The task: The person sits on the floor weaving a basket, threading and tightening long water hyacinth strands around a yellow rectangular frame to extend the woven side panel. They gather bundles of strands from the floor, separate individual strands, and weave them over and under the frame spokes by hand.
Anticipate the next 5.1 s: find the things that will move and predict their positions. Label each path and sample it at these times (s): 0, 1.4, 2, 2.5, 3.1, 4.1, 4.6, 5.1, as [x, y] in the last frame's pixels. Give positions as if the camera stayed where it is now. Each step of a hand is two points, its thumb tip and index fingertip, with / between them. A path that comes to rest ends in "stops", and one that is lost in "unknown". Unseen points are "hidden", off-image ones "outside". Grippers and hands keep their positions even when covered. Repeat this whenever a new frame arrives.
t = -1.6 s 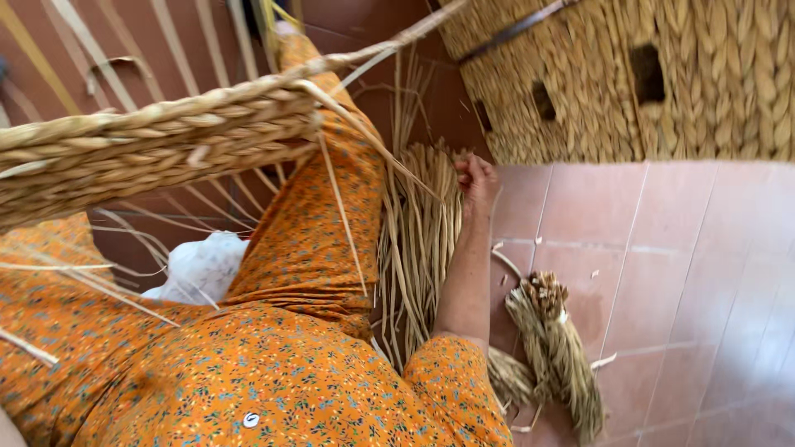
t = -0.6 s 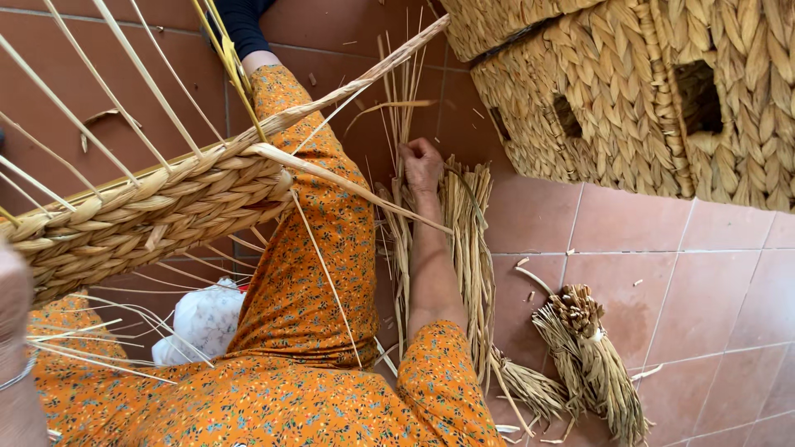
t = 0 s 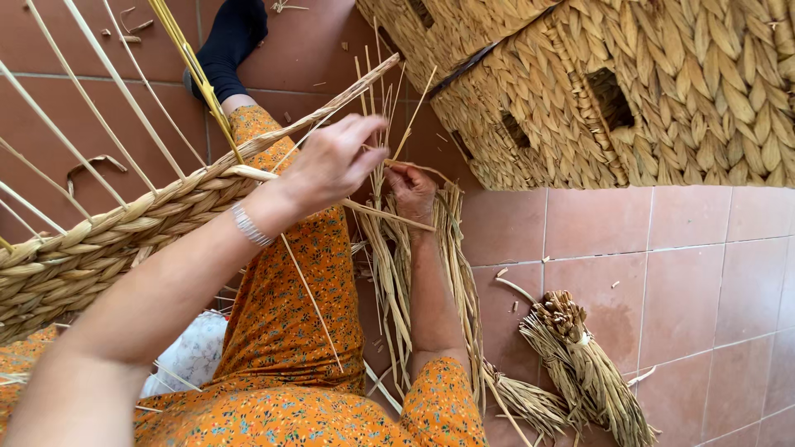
partly woven basket on yellow frame: [118, 248] [116, 242] [115, 253] [119, 250] [81, 268] [81, 268] [81, 268] [14, 298]
tied bundle of thin sticks: [383, 155] [411, 152] [558, 170] [450, 112] [435, 85] [455, 79] [433, 93] [433, 93]
single thin stick: hidden hidden hidden hidden hidden outside [299, 122] [385, 57]
left hand: [382, 152]/[381, 127] [322, 151]/[326, 147] [311, 163]/[317, 161] [313, 165]/[319, 161] [365, 118]/[369, 96] outside outside [284, 162]/[303, 149]
right hand: [385, 169]/[386, 161] [388, 170]/[384, 171] [509, 159]/[512, 143] [406, 106]/[418, 90] [403, 123]/[400, 121] [412, 94]/[410, 91] [397, 134]/[390, 125] [396, 145]/[389, 141]

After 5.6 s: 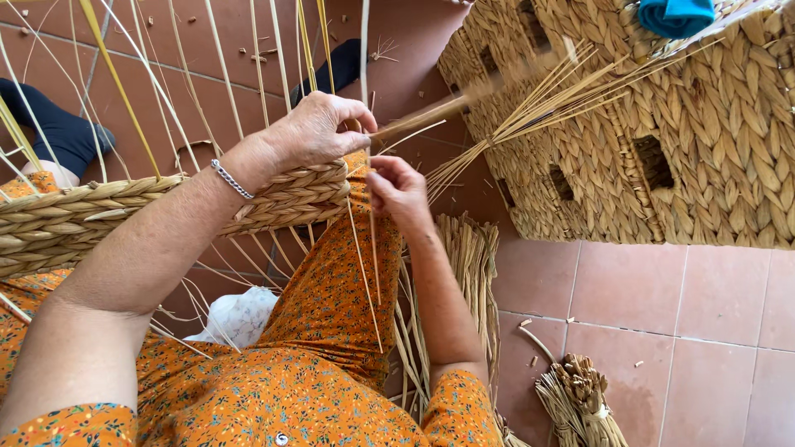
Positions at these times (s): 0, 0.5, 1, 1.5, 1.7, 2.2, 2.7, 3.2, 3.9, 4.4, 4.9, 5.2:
partly woven basket on yellow frame: [155, 214] [155, 218] [150, 216] [153, 216] [148, 217] [147, 216] [201, 203] [213, 208] [162, 212] [136, 217] [138, 215] [153, 214]
single thin stick: [369, 161] [360, 219] [359, 220] [357, 214] [357, 214] [353, 211] [353, 232] [355, 225] stops
long water hyacinth strand: hidden hidden hidden hidden hidden hidden hidden [471, 287] [442, 185] [377, 138] [363, 143] [316, 143]
left hand: [366, 139]/[371, 130] [367, 128]/[369, 127] [363, 140]/[354, 143] [330, 168]/[334, 157] [323, 159]/[335, 141] [340, 116]/[330, 113] [304, 121]/[299, 97] [301, 158]/[304, 145] [276, 179]/[261, 165] [319, 139]/[324, 122] [281, 138]/[282, 147] [126, 167]/[132, 172]
right hand: [371, 174]/[368, 166] [351, 175]/[349, 167] [350, 172]/[354, 157] [359, 144]/[360, 145] [352, 137]/[356, 131] [349, 134]/[341, 128] [326, 133]/[321, 126] [460, 259]/[467, 260] [445, 185]/[443, 175] [368, 137]/[365, 137] [365, 146]/[370, 128] [372, 144]/[378, 139]

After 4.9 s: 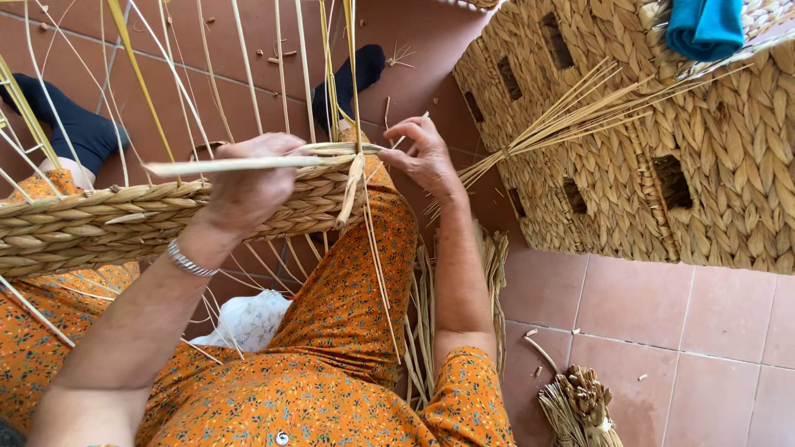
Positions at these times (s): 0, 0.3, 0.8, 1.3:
partly woven basket on yellow frame: [161, 221] [174, 216] [173, 215] [188, 215]
long water hyacinth strand: [379, 150] [332, 149] [268, 145] [259, 151]
left hand: [300, 144]/[300, 153] [148, 170]/[153, 175] [80, 181]/[71, 172] [123, 178]/[84, 137]
right hand: [379, 152]/[385, 134] [386, 150]/[393, 146] [373, 142]/[385, 139] [400, 162]/[398, 154]

